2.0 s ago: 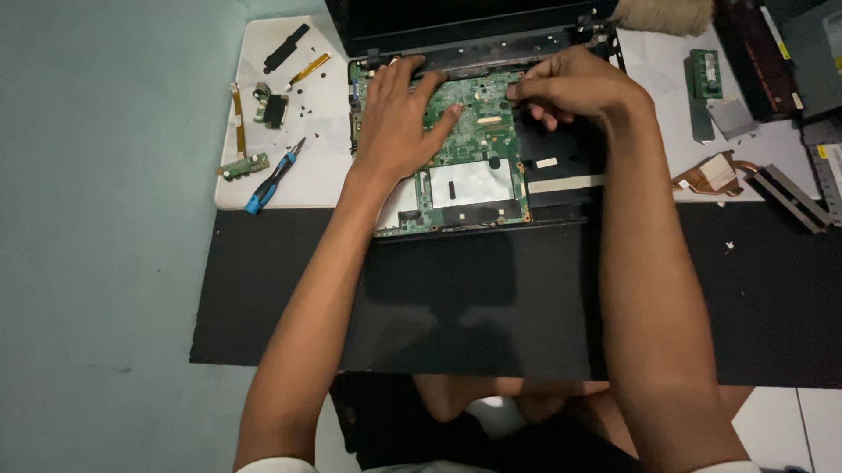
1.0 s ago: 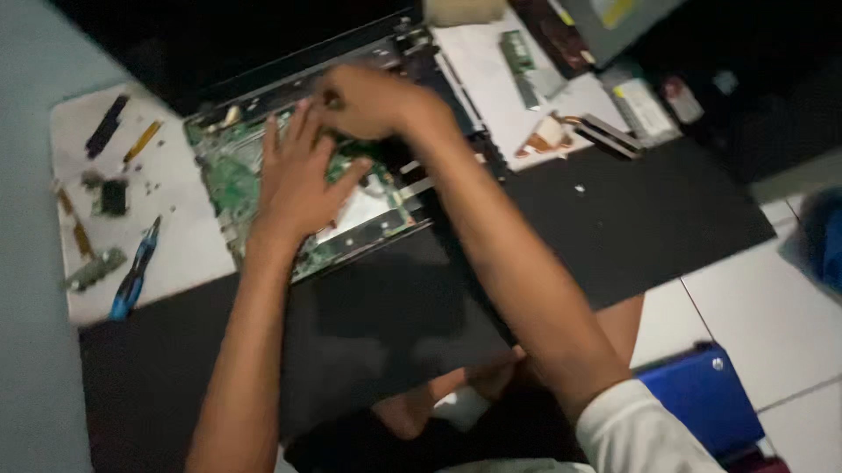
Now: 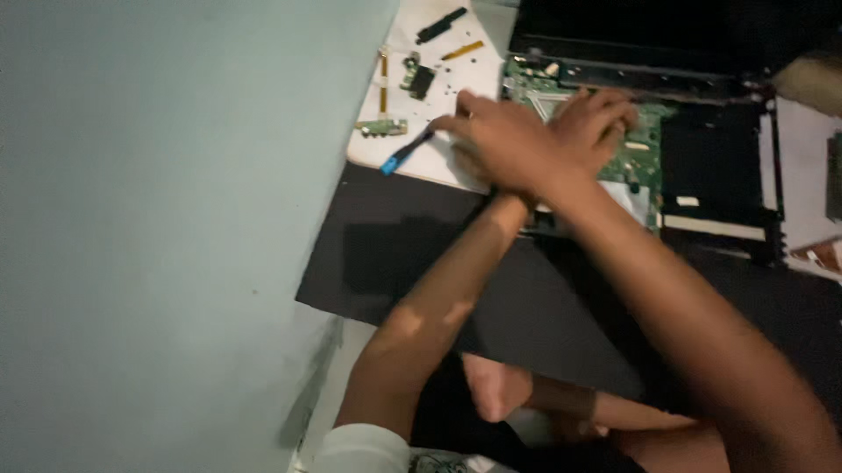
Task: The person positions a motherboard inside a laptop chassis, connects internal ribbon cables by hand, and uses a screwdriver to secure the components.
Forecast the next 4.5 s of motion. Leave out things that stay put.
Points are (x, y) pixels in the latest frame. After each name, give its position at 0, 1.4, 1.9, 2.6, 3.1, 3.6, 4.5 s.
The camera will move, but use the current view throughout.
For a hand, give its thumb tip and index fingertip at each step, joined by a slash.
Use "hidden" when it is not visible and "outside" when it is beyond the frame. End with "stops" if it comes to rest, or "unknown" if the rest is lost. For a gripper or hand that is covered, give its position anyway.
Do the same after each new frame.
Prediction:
blue and black screwdriver: (410, 147) (652, 85) (642, 89) (633, 99) (626, 101) (630, 101) (607, 95)
left hand: (620, 130)/(634, 127) (606, 68)/(613, 77) (459, 81)/(465, 84) (562, 97)/(569, 99) (562, 96)/(566, 102) (564, 98)/(567, 105) (550, 83)/(554, 77)
right hand: (457, 145)/(432, 124) (659, 80)/(653, 78) (646, 80)/(641, 84) (638, 91)/(637, 93) (635, 91)/(628, 98) (637, 89)/(631, 97) (603, 91)/(605, 88)

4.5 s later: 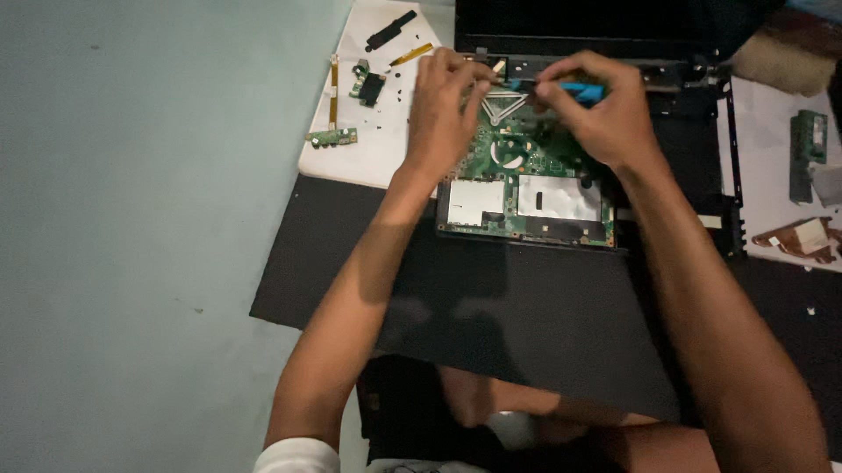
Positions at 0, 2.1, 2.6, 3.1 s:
left hand: (486, 81)/(490, 75) (494, 78)/(451, 28) (498, 79)/(445, 23) (503, 76)/(446, 24)

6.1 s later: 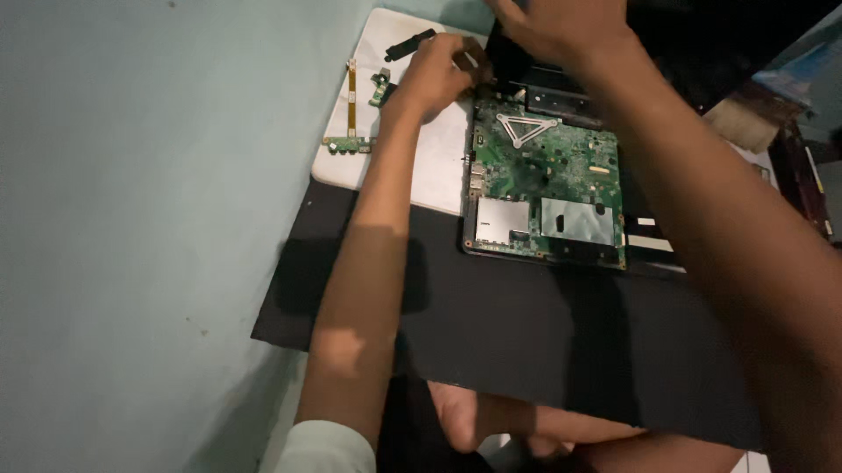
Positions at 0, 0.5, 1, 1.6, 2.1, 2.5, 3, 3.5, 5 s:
blue and black screwdriver: hidden hidden hidden (589, 104) (614, 95) (630, 111) (664, 114) (627, 153) (625, 153)
left hand: (485, 73)/(489, 68) (472, 76)/(483, 80) (479, 81)/(487, 85) (474, 86)/(476, 71) (462, 91)/(472, 62) (480, 93)/(486, 81) (474, 90)/(485, 79) (481, 75)/(483, 80) (476, 76)/(466, 73)

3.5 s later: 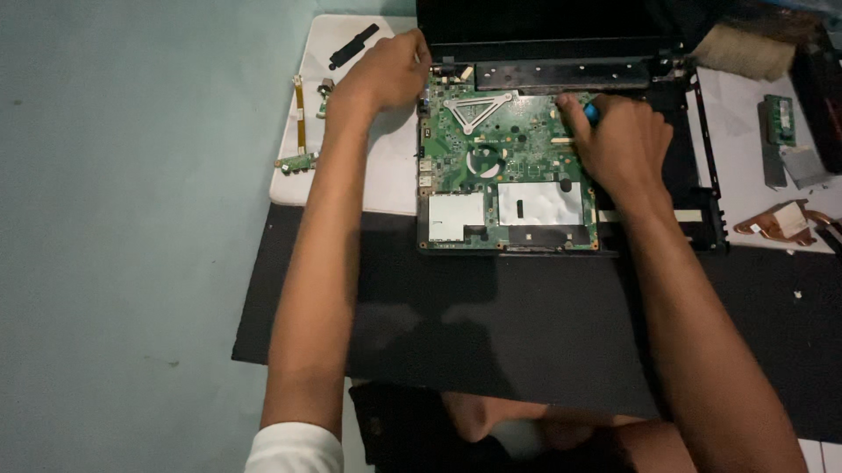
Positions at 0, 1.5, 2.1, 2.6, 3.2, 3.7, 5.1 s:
left hand: (418, 64)/(424, 68) (424, 63)/(414, 62) (411, 58)/(416, 65) (425, 83)/(414, 53) (397, 61)/(418, 64) (412, 64)/(422, 77) (419, 67)/(416, 67)

